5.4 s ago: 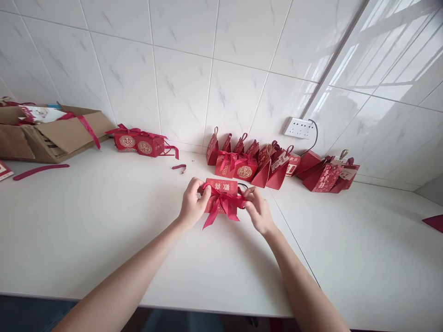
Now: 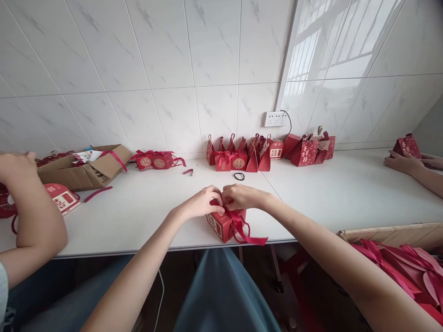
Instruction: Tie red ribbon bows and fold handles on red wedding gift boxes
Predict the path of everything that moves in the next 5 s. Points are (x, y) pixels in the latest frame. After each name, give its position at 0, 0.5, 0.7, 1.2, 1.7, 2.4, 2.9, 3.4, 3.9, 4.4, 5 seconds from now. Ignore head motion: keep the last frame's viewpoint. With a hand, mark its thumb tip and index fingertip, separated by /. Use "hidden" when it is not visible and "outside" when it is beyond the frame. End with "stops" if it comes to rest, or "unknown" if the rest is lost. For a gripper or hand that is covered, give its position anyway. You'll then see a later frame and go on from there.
red gift box with ribbon bow and cord handles: (226, 221) (227, 219) (227, 219) (228, 220) (229, 218) (228, 217) (228, 217) (228, 216) (228, 215) (223, 210) (223, 210)
left hand: (224, 209)/(222, 210) (223, 202)/(223, 204) (221, 202)/(222, 206) (217, 200)/(221, 204) (221, 202)/(223, 207) (221, 202)/(222, 205) (224, 202)/(225, 203) (220, 196)/(220, 199) (222, 193)/(223, 196) (219, 162)/(215, 165) (219, 142)/(218, 132)
right hand: (229, 207)/(228, 208) (231, 202)/(231, 203) (231, 204)/(230, 205) (230, 204)/(227, 204) (231, 199)/(230, 205) (232, 203)/(232, 207) (232, 199)/(230, 202) (228, 204)/(233, 204) (243, 180)/(241, 188) (244, 152)/(241, 158) (240, 129)/(244, 134)

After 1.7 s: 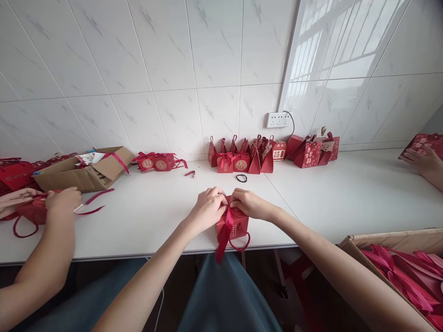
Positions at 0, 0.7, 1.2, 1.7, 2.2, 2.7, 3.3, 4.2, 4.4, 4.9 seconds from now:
red gift box with ribbon bow and cord handles: (232, 221) (231, 220) (231, 220) (231, 219) (231, 219) (226, 214) (226, 214) (253, 212) (251, 213) (244, 214)
left hand: (224, 205)/(226, 210) (223, 205)/(225, 208) (227, 205)/(228, 206) (222, 198)/(223, 202) (225, 196)/(225, 198) (222, 164)/(218, 167) (222, 143)/(222, 133) (216, 149)/(211, 130) (220, 146)/(214, 131) (228, 139)/(225, 131)
right hand: (234, 202)/(233, 208) (235, 206)/(235, 210) (235, 202)/(233, 205) (231, 207)/(236, 207) (247, 183)/(245, 190) (248, 154)/(245, 160) (244, 130)/(248, 135) (283, 108)/(289, 119) (286, 109)/(294, 121) (259, 117)/(256, 115)

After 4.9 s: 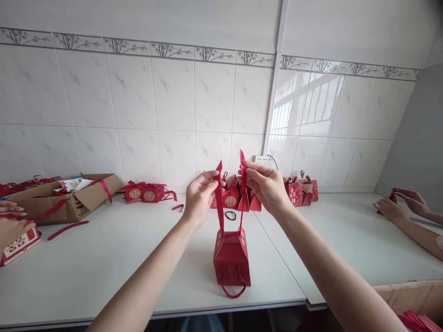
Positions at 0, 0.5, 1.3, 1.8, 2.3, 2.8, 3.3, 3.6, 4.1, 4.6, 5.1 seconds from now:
red gift box with ribbon bow and cord handles: (231, 259) (230, 266) (230, 265) (225, 266) (227, 267) (230, 263) (233, 266) stops
left hand: (219, 181)/(218, 174) (238, 181)/(234, 168) (229, 177)/(229, 179) (243, 199)/(245, 204) (239, 199)/(244, 204) (218, 193)/(222, 196) (188, 221)/(188, 225) (187, 237)/(185, 239) (224, 246)/(216, 262) (220, 246)/(206, 255) (216, 252)/(206, 262)
right hand: (245, 167)/(243, 163) (240, 169)/(243, 166) (241, 176)/(245, 184) (230, 217)/(237, 207) (244, 209)/(239, 202) (273, 205)/(271, 199) (309, 259)/(311, 252) (315, 280)/(314, 270) (248, 245)/(254, 260) (262, 242)/(271, 256) (264, 257)/(271, 270)

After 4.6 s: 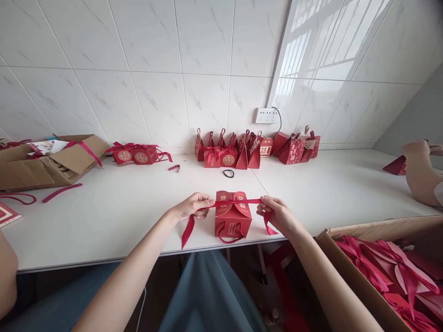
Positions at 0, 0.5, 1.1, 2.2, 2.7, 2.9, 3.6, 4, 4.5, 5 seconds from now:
red gift box with ribbon bow and cord handles: (232, 216) (232, 215) (232, 216) (226, 226) (234, 230) (234, 231) (234, 231) (234, 230) (234, 229) (239, 230)
left hand: (217, 202)/(204, 210) (213, 207)/(203, 215) (222, 202)/(208, 208) (214, 215)/(200, 218) (225, 220)/(213, 228) (223, 217)/(216, 225) (229, 204)/(234, 210) (233, 199)/(234, 200) (228, 210)/(230, 215) (237, 206)/(232, 216)
right hand: (260, 196)/(267, 208) (261, 208)/(265, 218) (254, 189)/(254, 203) (249, 214)/(255, 220) (231, 204)/(230, 209) (232, 205)/(225, 207) (231, 211)/(228, 213) (231, 213)/(238, 206) (236, 207)/(246, 209) (237, 206)/(245, 209)

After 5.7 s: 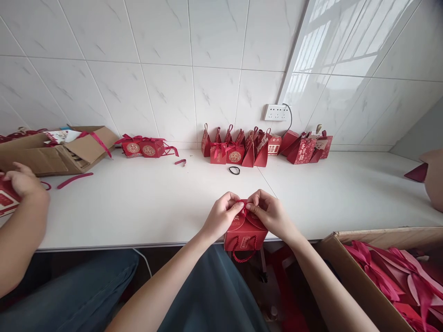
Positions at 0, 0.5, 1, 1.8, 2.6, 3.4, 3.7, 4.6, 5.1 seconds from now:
red gift box with ribbon bow and cord handles: (245, 228) (244, 228) (245, 226) (245, 226) (242, 222) (238, 219) (231, 213) stops
left hand: (245, 202)/(240, 206) (244, 201)/(239, 205) (235, 207)/(234, 212) (235, 210)/(231, 221) (228, 207)/(220, 219) (229, 212)/(221, 197) (205, 193)/(204, 191) (226, 213)/(228, 212) (220, 199)/(224, 207)
right hand: (245, 202)/(255, 207) (247, 212)/(245, 212) (269, 216)/(254, 215) (257, 212)/(275, 233) (264, 211)/(272, 223) (268, 210)/(255, 205) (266, 214)/(261, 234) (238, 226)/(251, 190) (256, 205)/(255, 202)

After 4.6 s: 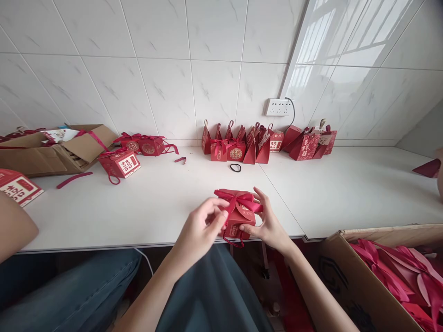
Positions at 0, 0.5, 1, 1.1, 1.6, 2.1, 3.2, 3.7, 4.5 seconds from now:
left hand: (227, 213)/(229, 211) (220, 198)/(225, 206) (245, 195)/(241, 200) (243, 193)/(241, 199) (239, 182)/(237, 187) (225, 186)/(224, 191) (217, 194)/(208, 195) (218, 191)/(212, 205) (217, 195)/(212, 209)
right hand: (240, 225)/(253, 188) (259, 203)/(257, 200) (251, 221)/(242, 224) (250, 225)/(239, 226) (253, 220)/(250, 225) (242, 185)/(257, 197) (252, 192)/(255, 206) (252, 193)/(254, 207) (256, 216)/(250, 192)

